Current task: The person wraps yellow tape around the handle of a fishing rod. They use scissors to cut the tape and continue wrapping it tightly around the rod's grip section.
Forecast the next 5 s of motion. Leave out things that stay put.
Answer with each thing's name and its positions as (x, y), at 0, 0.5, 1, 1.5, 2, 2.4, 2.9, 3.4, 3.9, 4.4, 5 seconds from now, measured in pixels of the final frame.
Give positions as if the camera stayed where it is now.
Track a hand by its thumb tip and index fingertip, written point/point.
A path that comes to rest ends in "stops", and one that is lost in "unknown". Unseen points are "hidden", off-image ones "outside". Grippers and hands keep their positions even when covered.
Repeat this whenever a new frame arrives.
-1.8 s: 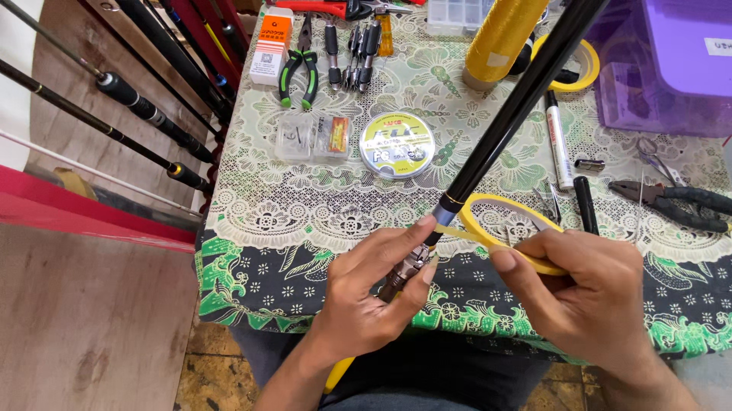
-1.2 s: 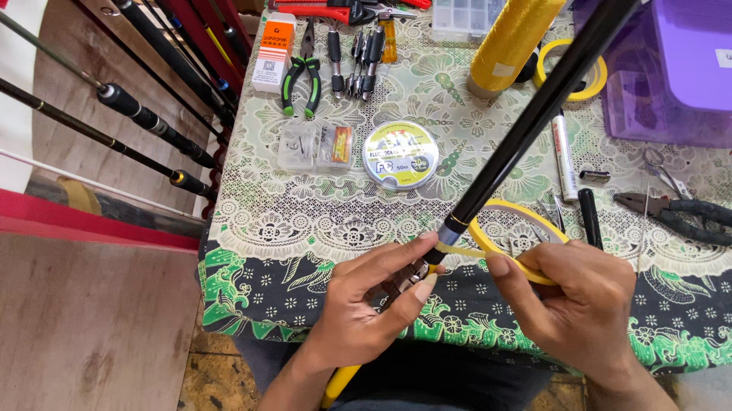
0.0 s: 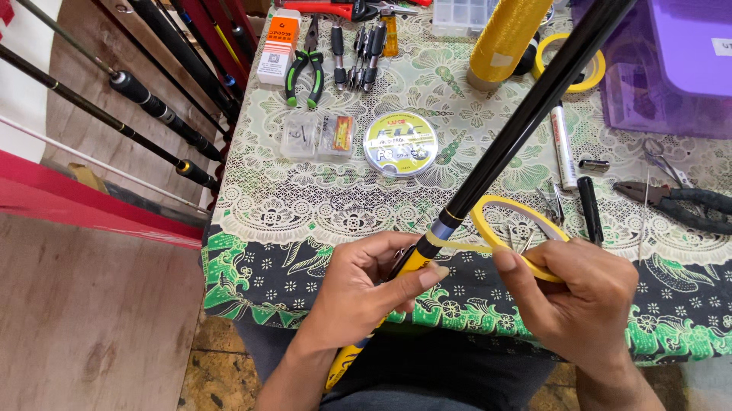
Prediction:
thin yellow tape roll: (522, 237) (518, 240) (510, 241) (510, 243) (512, 243) (512, 248) (506, 247) (517, 247) stops
left hand: (437, 274)/(437, 248) (443, 272)/(409, 254) (435, 267)/(453, 282) (455, 301)/(436, 281) (445, 287)/(443, 232) (410, 229)/(452, 245) (444, 253)/(454, 248) (445, 262)/(448, 253) (459, 273)/(458, 271) (455, 269)/(461, 260) (456, 268)/(453, 266)
right hand: (501, 252)/(533, 289) (495, 255)/(523, 293) (484, 258)/(513, 292) (483, 259)/(514, 296) (485, 258)/(514, 292) (481, 263)/(520, 301) (476, 262)/(508, 296) (488, 264)/(514, 295) (492, 264)/(518, 298) (492, 263)/(516, 293) (488, 264)/(514, 291)

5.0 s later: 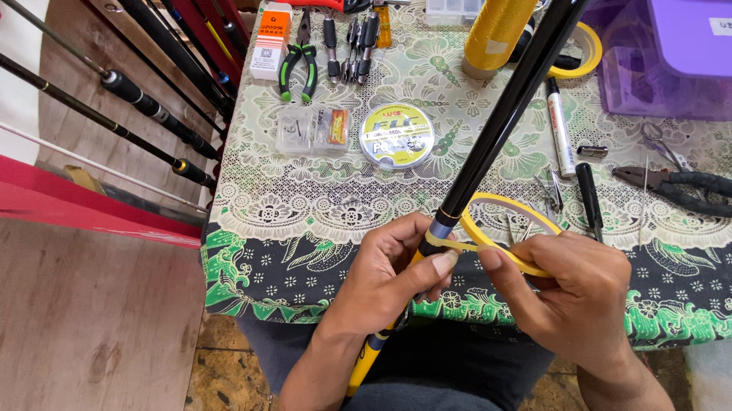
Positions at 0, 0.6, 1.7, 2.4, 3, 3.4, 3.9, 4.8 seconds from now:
black and yellow fishing rod: (454, 205) (454, 206) (457, 215) (474, 218) (472, 209) (476, 210) (484, 212) (474, 218)
thin yellow tape roll: (514, 234) (512, 234) (505, 241) (515, 241) (484, 253) (490, 274) (499, 272) (491, 266)
black thread snips: (589, 196) (589, 196) (589, 196) (589, 196) (593, 190) (613, 187) (629, 208) (538, 221)
left hand: (453, 257)/(450, 255) (461, 271)/(446, 243) (451, 260)/(451, 243) (484, 258)/(481, 257) (484, 251)/(479, 250) (487, 252)/(483, 252) (496, 254)/(489, 253) (486, 262)/(472, 269)
right hand: (485, 252)/(512, 279) (487, 253)/(512, 282) (480, 262)/(503, 286) (502, 270)/(492, 267) (587, 205)/(611, 180) (607, 200)/(616, 184) (602, 225)/(610, 197) (510, 246)/(532, 215)

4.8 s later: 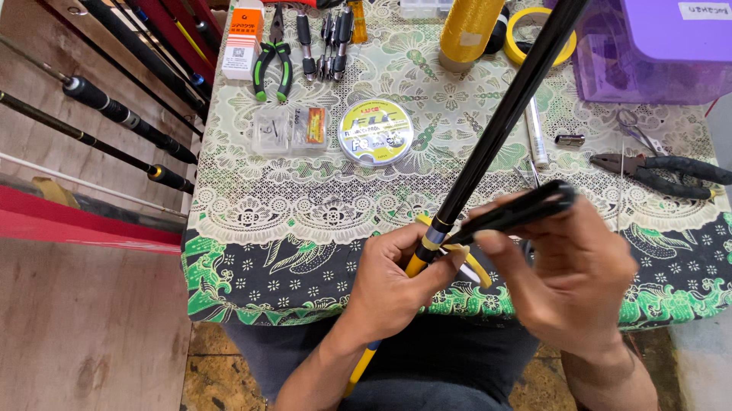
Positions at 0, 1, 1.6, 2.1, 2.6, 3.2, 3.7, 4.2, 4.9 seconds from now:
black and yellow fishing rod: (448, 212) (415, 210) (420, 211) (415, 214) (412, 222) (404, 223) (408, 227) (417, 228) (418, 236)
thin yellow tape roll: (467, 260) (445, 258) (457, 261) (453, 264) (448, 270) (487, 243) (491, 243) (481, 241) (454, 257)
black thread snips: (510, 213) (557, 203) stops
left hand: (462, 256)/(449, 264) (440, 254)/(434, 253) (448, 254)/(442, 254) (444, 259)/(437, 257) (440, 266)/(434, 262) (380, 252)/(417, 229) (398, 258)/(423, 257) (403, 266)/(428, 258) (383, 260)/(417, 268)
right hand: (483, 240)/(503, 208) outside (571, 402)/outside (609, 404)/(583, 399) (472, 299)/(441, 286) (525, 264)/(488, 267) (532, 264)/(493, 265) (536, 251)/(504, 238) (463, 285)/(453, 260)

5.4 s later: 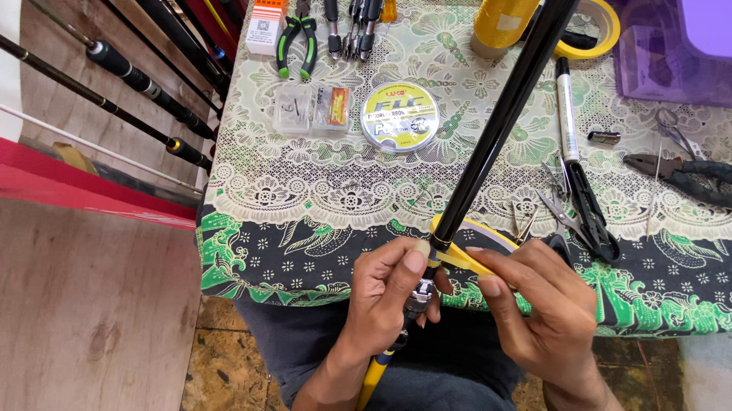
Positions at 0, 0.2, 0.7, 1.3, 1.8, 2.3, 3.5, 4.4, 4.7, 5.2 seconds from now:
black and yellow fishing rod: (447, 226) (449, 225) (450, 225) (453, 225) (450, 229) (446, 222) (450, 201) (452, 204) (461, 209) (444, 191)
thin yellow tape roll: (478, 248) (479, 248) (481, 249) (481, 244) (487, 247) (520, 242) (537, 221) (534, 225) (532, 224) (535, 243)
left hand: (421, 253)/(442, 269) (426, 256)/(441, 267) (427, 253)/(444, 267) (433, 252)/(447, 271) (434, 255)/(455, 273) (425, 247)/(431, 271) (459, 249)/(441, 235) (455, 247)/(427, 233) (457, 254)/(455, 244) (446, 229)/(426, 214)
right hand: (485, 280)/(475, 255) (485, 278)/(478, 252) (487, 279)/(479, 254) (486, 276)/(479, 251) (481, 271)/(481, 245) (523, 269)/(518, 263) (513, 231)/(533, 249) (510, 233)/(528, 253) (506, 233)/(527, 253) (509, 259)/(533, 282)

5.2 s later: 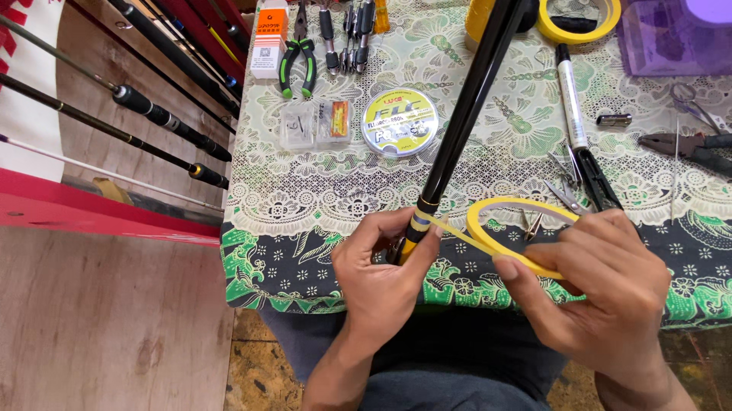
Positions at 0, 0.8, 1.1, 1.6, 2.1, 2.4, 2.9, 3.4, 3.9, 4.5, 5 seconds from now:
black and yellow fishing rod: (433, 191) (442, 212) (445, 216) (445, 223) (445, 228) (452, 234) (454, 233) (445, 236) (437, 240) (432, 235) (433, 232)
thin yellow tape roll: (524, 234) (518, 220) (517, 224) (508, 229) (508, 236) (510, 237) (508, 240) (500, 243) (491, 247) (464, 273) (462, 276)
black thread snips: (596, 183) (596, 183) (596, 183) (596, 183) (596, 183) (596, 183) (596, 183) (596, 183) (596, 183) (595, 181) (632, 154)
left hand: (438, 228)/(418, 214) (443, 253)/(433, 245) (452, 264)/(440, 227) (440, 262)/(454, 243) (448, 272)/(438, 248) (449, 277)/(450, 257) (439, 256)/(449, 265) (441, 266)/(434, 263) (454, 269)/(450, 261) stops
right hand: (498, 252)/(527, 273) (490, 232)/(514, 248) (492, 239)/(519, 256) (482, 247)/(510, 262) (482, 254)/(510, 270) (482, 254)/(507, 269) (476, 255)/(497, 267) (475, 265)/(493, 270) (475, 276)/(481, 276) (578, 192)/(604, 162) (636, 168)/(629, 145)

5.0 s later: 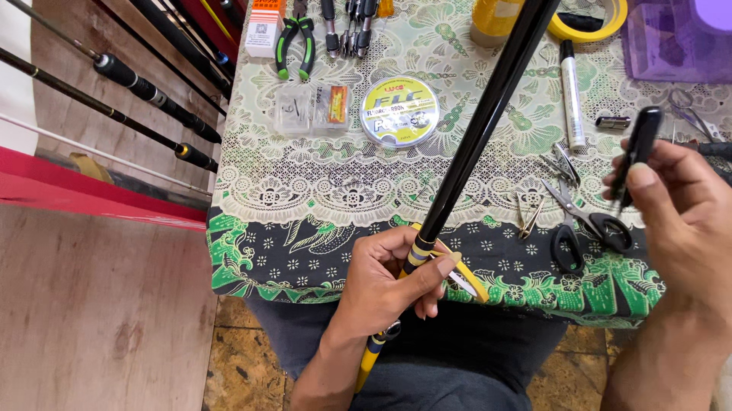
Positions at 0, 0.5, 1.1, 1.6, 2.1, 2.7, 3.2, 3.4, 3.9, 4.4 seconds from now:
black and yellow fishing rod: (432, 227) (433, 229) (435, 229) (422, 225) (415, 223) (420, 242) (419, 235) (420, 234) (425, 229) (422, 214)
thin yellow tape roll: (460, 273) (463, 273) (464, 273) (459, 267) (449, 257) (446, 212) (483, 204) (513, 196) (531, 211) (485, 232)
black thread snips: (635, 158) (523, 204) (496, 216) (590, 177) (563, 188) stops
left hand: (450, 261)/(449, 257) (453, 264)/(447, 259) (454, 263)/(446, 263) (443, 260)/(444, 253) (438, 259)/(430, 238) (343, 251)/(416, 198) (355, 245)/(424, 212) (416, 265)/(426, 214) (425, 269)/(427, 206) (385, 225)/(434, 195)
right hand: (635, 172)/(629, 148) (510, 229)/(526, 192) (480, 239)/(508, 208) (580, 192)/(604, 184) (463, 282)/(461, 282) (408, 276)/(469, 247) (485, 243)/(497, 241) (560, 230)/(534, 248) (586, 227)/(565, 189) (497, 238)/(482, 223)

